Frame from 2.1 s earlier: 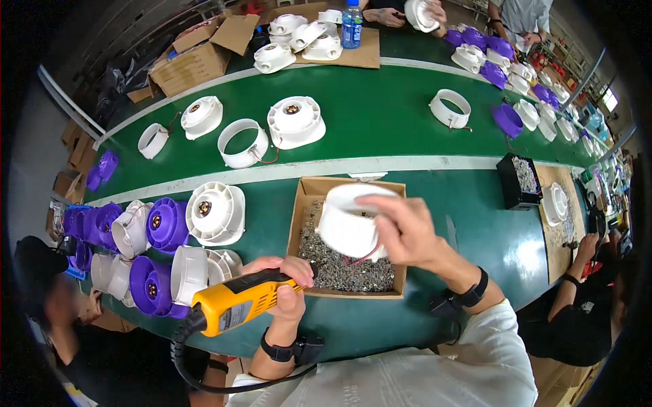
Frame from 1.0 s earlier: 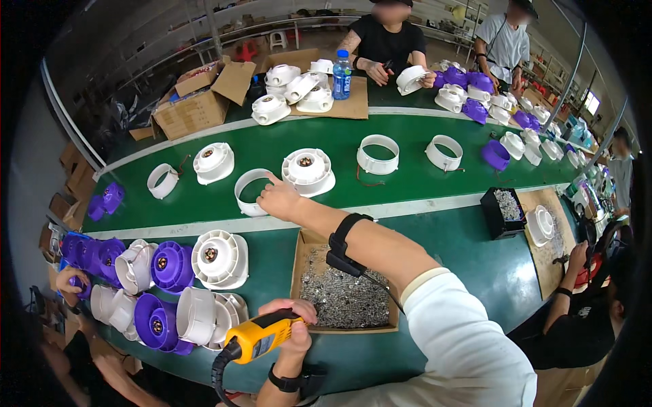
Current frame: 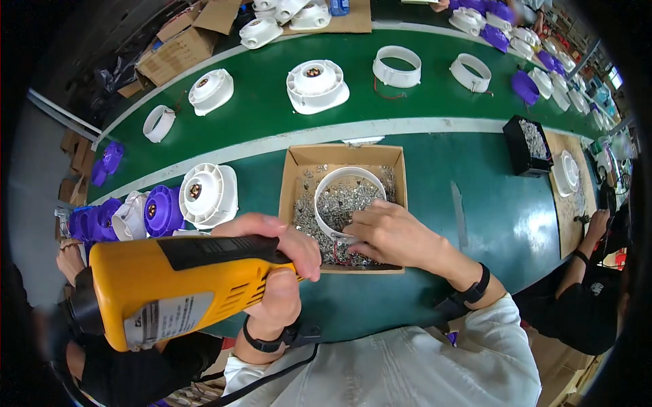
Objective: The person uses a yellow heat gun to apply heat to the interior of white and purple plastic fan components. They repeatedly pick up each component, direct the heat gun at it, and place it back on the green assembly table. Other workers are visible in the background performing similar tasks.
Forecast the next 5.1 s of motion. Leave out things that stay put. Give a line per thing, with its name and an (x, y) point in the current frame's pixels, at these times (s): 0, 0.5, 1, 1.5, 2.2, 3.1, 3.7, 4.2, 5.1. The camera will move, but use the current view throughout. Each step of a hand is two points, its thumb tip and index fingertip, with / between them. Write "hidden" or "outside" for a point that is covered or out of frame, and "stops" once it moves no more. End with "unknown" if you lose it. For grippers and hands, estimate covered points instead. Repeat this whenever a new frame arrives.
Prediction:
yellow heat gun: (183, 287) (206, 256) (199, 242) (199, 218) (188, 251) (184, 287) (168, 325) (148, 352) (168, 365)
white plastic ring with wire: (349, 205) (353, 205) (352, 206) (351, 208) (353, 212) (348, 221) (334, 237) (328, 241) (329, 239)
left hand: (280, 284)/(263, 216) (303, 241)/(282, 189) (275, 235)/(286, 185) (311, 222)/(295, 178) (296, 256)/(275, 180) (338, 281)/(307, 230) (252, 314)/(242, 229) (175, 360)/(167, 286) (243, 362)/(227, 278)
right hand: (355, 247)/(357, 236) (350, 248)/(351, 242) (347, 252)/(354, 246) (350, 254)/(354, 248) (348, 259)/(356, 253) (345, 265)/(354, 260) (340, 270)/(344, 265) (334, 271)/(321, 240) (321, 275)/(330, 265)

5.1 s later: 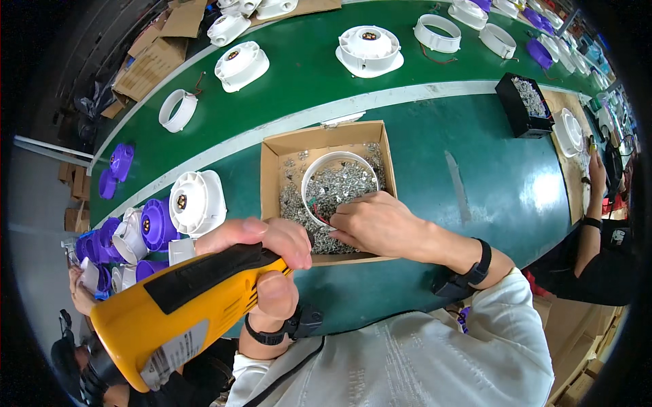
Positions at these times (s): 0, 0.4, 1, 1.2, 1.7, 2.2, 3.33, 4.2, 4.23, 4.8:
yellow heat gun: (185, 310) (185, 306) (172, 302) (182, 297) (184, 300) (182, 299) (207, 280) stops
white plastic ring with wire: (340, 190) (339, 190) (344, 186) (347, 183) (348, 172) (345, 168) (359, 43) (387, 37) stops
left hand: (263, 297)/(246, 217) (268, 288)/(248, 216) (207, 290)/(194, 237) (215, 284)/(203, 240) (213, 286)/(203, 249) (211, 287)/(203, 248) (235, 268)/(224, 242) stops
right hand: (336, 236)/(345, 227) (334, 236)/(342, 227) (332, 235)/(332, 216) (330, 232)/(331, 214) (324, 206)/(316, 182) (308, 197)/(299, 174) (352, 44)/(340, 22) (345, 80)/(349, 78) (339, 80)/(345, 77) (244, 90)/(251, 89)

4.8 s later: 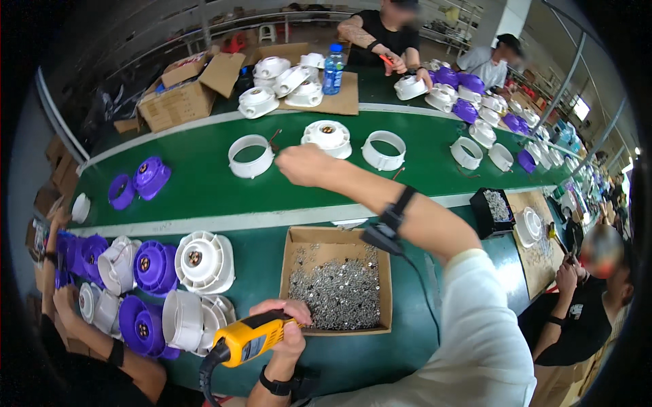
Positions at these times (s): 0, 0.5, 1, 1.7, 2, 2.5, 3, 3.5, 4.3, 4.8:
yellow heat gun: (252, 337) (247, 338) (233, 339) (277, 329) (306, 325) (321, 312) (360, 301) (389, 297) (429, 244) (434, 238)
white plastic ring with wire: (251, 156) (274, 151) (363, 260) (353, 279) (361, 277) (363, 275) (370, 275) (375, 273) (405, 252) (405, 251)
left hand: (293, 328)/(273, 302) (282, 328)/(265, 302) (252, 332)/(238, 297) (329, 321)/(298, 279) (358, 318)/(327, 276) (365, 311)/(332, 266) (370, 298)/(347, 271) (391, 286)/(366, 266) (446, 250)/(409, 225) (452, 250)/(419, 231)
right hand: (287, 171)/(291, 172) (266, 167)/(267, 164) (325, 294)/(321, 282) (351, 312)/(353, 307) (354, 315)/(358, 313) (357, 314)/(362, 313) (354, 314)/(361, 313) (357, 309)/(362, 308) (388, 289)/(394, 287) (390, 289)/(395, 287)

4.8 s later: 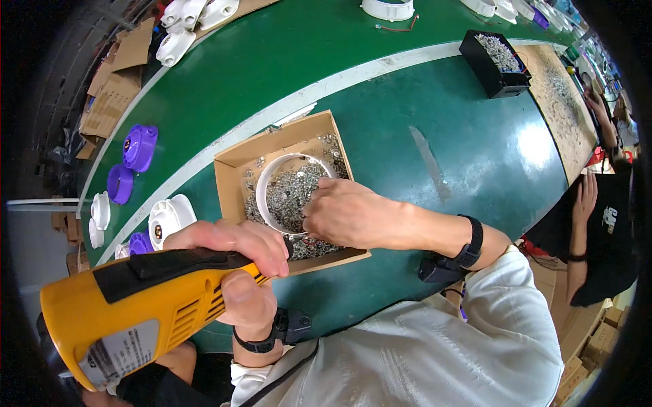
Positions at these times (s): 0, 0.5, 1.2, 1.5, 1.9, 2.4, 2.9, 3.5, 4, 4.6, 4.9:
yellow heat gun: (146, 310) (151, 300) (196, 266) (207, 257) (203, 282) (236, 282) (263, 281) (266, 278) (259, 270) (259, 303) (258, 336)
white plastic ring with wire: (296, 194) (302, 193) (357, 208) (286, 65) (251, 24) (188, 67) stops
white plastic ring with wire: (183, 286) (183, 286) (183, 286) (183, 286) (183, 286) (183, 286) (183, 286) (189, 288) (175, 293) (180, 293) (193, 277)
purple plastic ring with wire: hidden hidden hidden hidden (160, 311) (160, 311) (160, 311) (156, 306) (149, 315) (152, 313) (160, 298)
left hand: (234, 291)/(211, 224) (186, 299)/(179, 239) (216, 221)/(208, 199) (203, 241)/(201, 222) (228, 268)/(216, 239) (262, 262)/(239, 238) (277, 262)/(246, 249) (285, 257)/(254, 243) (271, 250)/(236, 243) (266, 284)/(231, 273) (259, 320)/(228, 306)
right hand: (318, 234)/(327, 228) (314, 241)/(313, 221) (262, 198)/(276, 190) (255, 101)/(250, 86) (257, 50)/(258, 34) (206, 154)/(200, 143) (192, 274)/(167, 281) (193, 281)/(188, 280) (171, 282)/(168, 279) (170, 289)/(142, 291) (172, 282)/(156, 293)

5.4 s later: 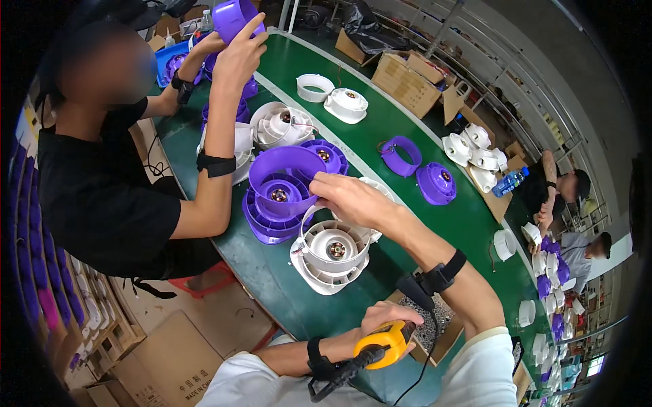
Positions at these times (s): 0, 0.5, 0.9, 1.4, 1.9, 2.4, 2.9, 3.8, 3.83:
yellow heat gun: (384, 345) (381, 340) (362, 338) (348, 317) (342, 308) (341, 364) (364, 369) (513, 309) (515, 308)
white plastic ring with wire: (336, 238) (361, 236) (379, 240) (380, 239) (362, 253) (373, 249) (479, 221) (432, 312) (431, 313)
purple plastic ring with wire: (286, 182) (307, 173) (316, 180) (326, 180) (342, 190) stops
left hand: (413, 342)/(418, 317) (413, 340)/(419, 314) (405, 341)/(411, 314) (389, 330)/(397, 299) (382, 325)/(392, 294) (386, 371)/(400, 334) (400, 379)/(412, 339) (505, 327)/(499, 295) (506, 325)/(500, 294)
right hand: (322, 206)/(322, 197) (353, 198)/(341, 182) (361, 198)/(349, 189) (366, 197)/(357, 190) (376, 226)/(375, 191) (360, 259)/(369, 254) (481, 252)/(482, 251) (426, 340)/(426, 337) (426, 340)/(426, 337)

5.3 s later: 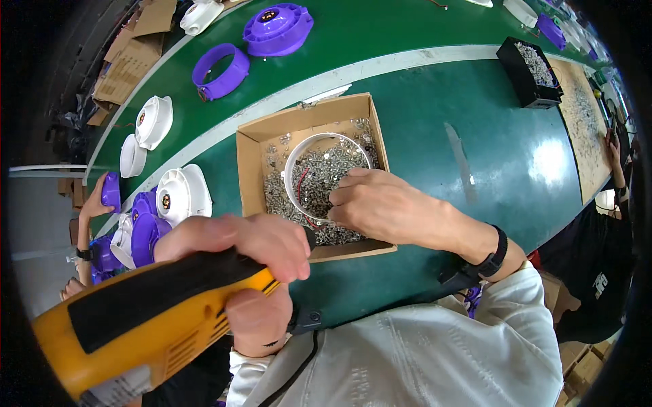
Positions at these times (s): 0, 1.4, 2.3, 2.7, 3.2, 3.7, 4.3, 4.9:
yellow heat gun: (153, 321) (173, 306) (200, 281) (190, 298) (200, 305) (160, 317) (158, 334) (142, 321)
white plastic ring with wire: (328, 177) (328, 181) (379, 3) outside stops
purple plastic ring with wire: (221, 71) (221, 71) (221, 71) (221, 71) (266, 32) (312, 179) (327, 178) (332, 182)
left hand: (217, 340)/(211, 211) (222, 290)/(199, 236) (230, 272)/(216, 237) (220, 287)/(206, 250) (230, 298)/(211, 255) (156, 320)/(147, 272) (249, 321)/(215, 233) (230, 299)/(221, 186)
right hand: (348, 224)/(347, 219) (332, 231)/(336, 217) (376, 22)/(374, 6) (275, 65)/(259, 53) (250, 57)/(248, 48) (344, 238)/(341, 224) (348, 230)/(355, 221) (356, 229)/(365, 222)

